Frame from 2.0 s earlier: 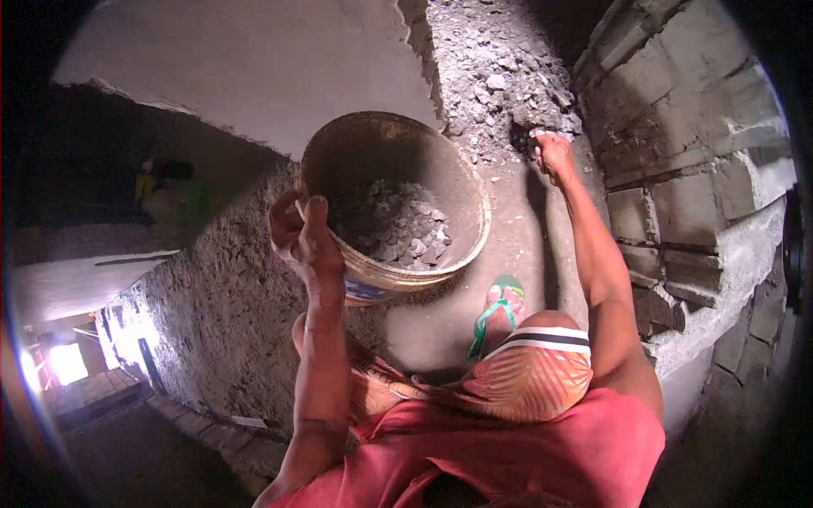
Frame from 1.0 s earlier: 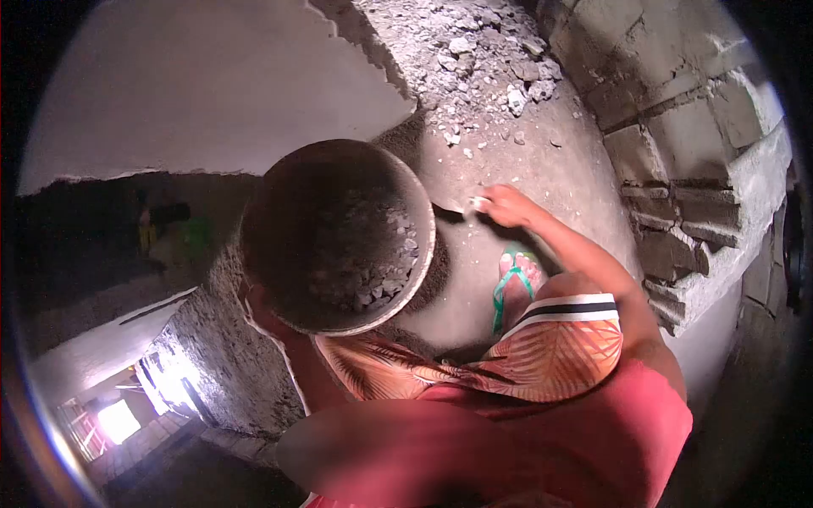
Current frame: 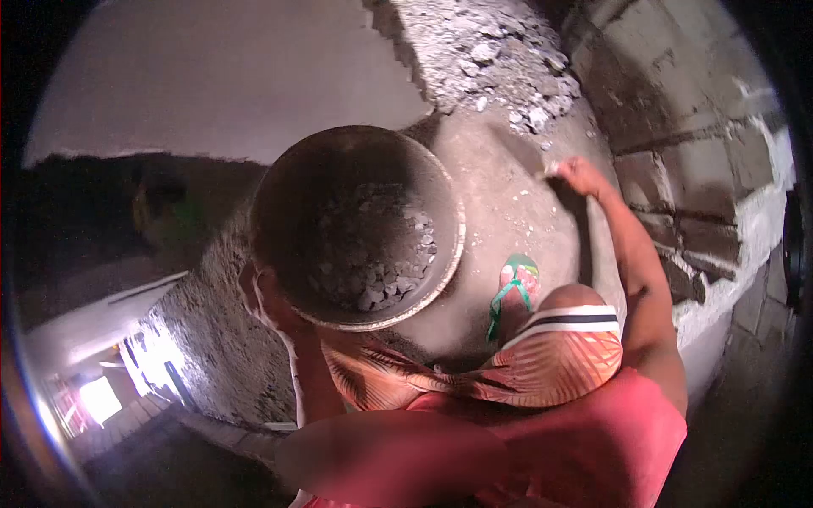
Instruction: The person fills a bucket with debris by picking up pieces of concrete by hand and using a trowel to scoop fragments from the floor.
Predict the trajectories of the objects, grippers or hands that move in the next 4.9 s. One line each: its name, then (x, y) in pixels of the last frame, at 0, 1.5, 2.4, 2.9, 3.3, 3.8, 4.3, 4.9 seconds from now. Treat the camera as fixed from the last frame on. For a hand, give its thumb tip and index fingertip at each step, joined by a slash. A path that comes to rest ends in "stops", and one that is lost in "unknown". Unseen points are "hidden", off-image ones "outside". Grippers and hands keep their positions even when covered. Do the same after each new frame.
dirty plastic bucket: (358, 229) (367, 217) (374, 207) (369, 214) (362, 221) (373, 214) (369, 218) (366, 227)
metal trowel: (521, 150) (566, 147) (526, 87) (518, 83) (425, 197) (601, 175) (600, 173) (601, 165)
left hand: (259, 269)/(258, 255) (274, 256)/(268, 243) (286, 232)/(270, 224) (286, 228)/(267, 223) (280, 237)/(263, 231) (293, 261)/(275, 247) (289, 261)/(272, 248) (287, 269)/(270, 257)
right hand: (555, 166)/(560, 175) (557, 166)/(558, 171) (530, 89)/(530, 103) (542, 89)/(543, 104) (481, 238)/(476, 216) (600, 202)/(602, 203) (602, 204)/(602, 206) (598, 192)/(602, 194)

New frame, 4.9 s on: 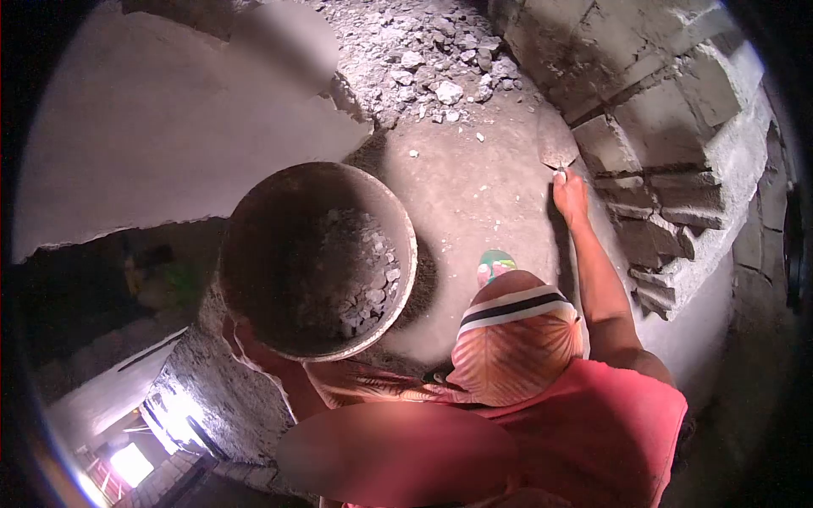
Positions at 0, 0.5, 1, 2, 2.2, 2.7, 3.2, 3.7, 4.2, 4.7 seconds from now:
dirty plastic bucket: (319, 260) (318, 261) (317, 252) (317, 254) (315, 260) (322, 258) (318, 261) (323, 245) (318, 248) (319, 250)
metal trowel: (555, 141) (534, 123) (463, 57) (456, 54) (379, 159) (533, 150) (490, 94) (460, 73) (436, 54) (450, 64)
left hand: (255, 313)/(239, 305) (244, 314)/(236, 302) (236, 311)/(236, 295) (242, 288)/(230, 283) (246, 286)/(232, 282) (246, 311)/(238, 297) (246, 324)/(242, 312) (239, 302)/(236, 286) (236, 305)/(233, 288) (239, 306)/(234, 292)
right hand: (558, 169)/(563, 170) (538, 149)/(543, 150) (469, 57)/(475, 61) (485, 74)/(487, 76) (445, 200)/(449, 185) (541, 181)/(543, 179) (491, 109)/(494, 117) (476, 78)/(483, 87) (445, 53)/(448, 62) (462, 66)/(462, 73)

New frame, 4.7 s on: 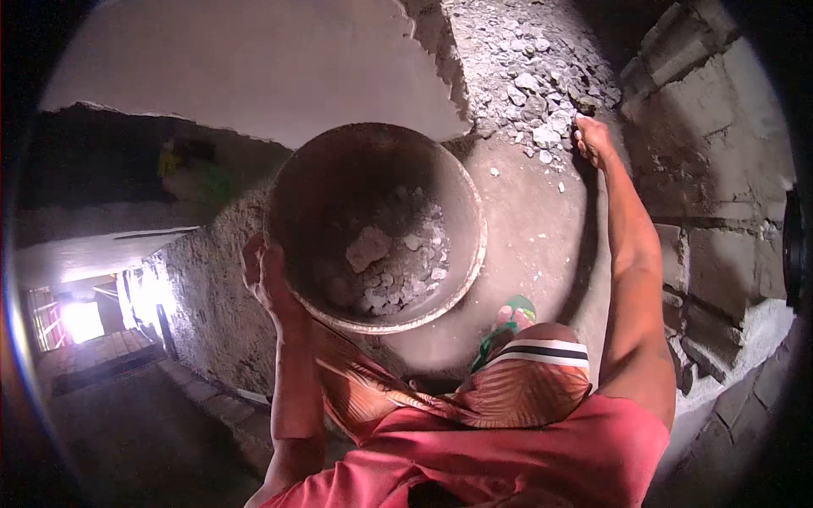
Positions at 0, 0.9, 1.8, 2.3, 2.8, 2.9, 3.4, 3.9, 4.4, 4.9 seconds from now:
dirty plastic bucket: (376, 229) (357, 244) (325, 280) (353, 243) (355, 233) (358, 226) (361, 221) (360, 222) (334, 254) (340, 250)
metal trowel: (568, 107) (576, 96) (609, 219) (557, 185) (539, 112) (539, 112) (544, 116) (554, 99) (507, 142) (555, 197)
left hand: (271, 247)/(271, 230) (282, 237)/(269, 223) (256, 270)/(252, 257) (256, 266)/(255, 249) (254, 252)/(258, 237) (253, 243)/(260, 233) (268, 238)/(260, 227) (270, 227)/(261, 218) (267, 244)/(260, 235) (257, 251)/(253, 240)
right hand: (577, 115)/(574, 121) (597, 111)/(592, 123) (603, 266)/(600, 268) (546, 208)/(541, 214) (531, 115)/(530, 133) (530, 116)/(529, 131) (543, 123)/(540, 134) (562, 118)/(559, 130) (546, 196)/(547, 216) (561, 254)/(562, 256)

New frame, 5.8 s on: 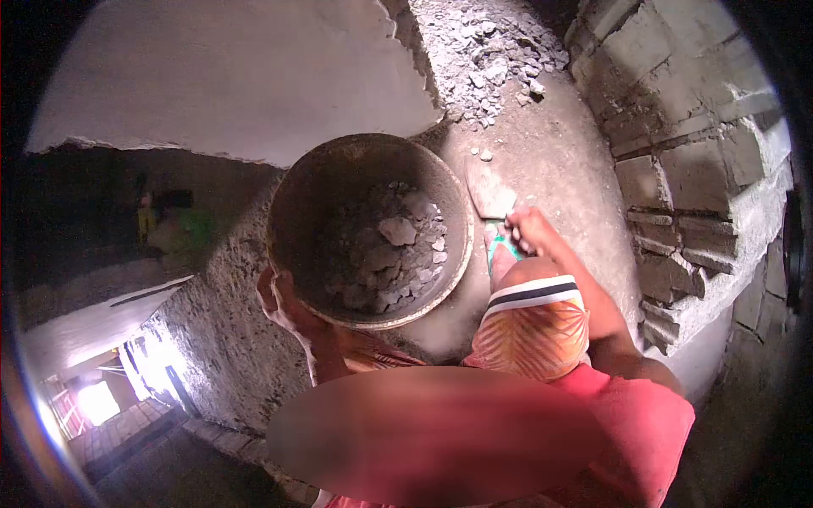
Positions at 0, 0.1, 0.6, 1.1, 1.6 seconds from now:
dirty plastic bucket: (371, 231) (373, 231) (373, 227) (378, 204) (375, 197)
metal trowel: (489, 192) (493, 177) (475, 118) (473, 102) (474, 91)
left hand: (283, 272)/(276, 261) (280, 275)/(278, 261) (283, 269)/(276, 257) (282, 234)/(278, 224) (282, 235)/(276, 227)
right hand: (512, 215)/(511, 226) (518, 195)/(520, 208) (487, 123)/(492, 135) (479, 109)/(480, 109) (472, 97)/(477, 103)

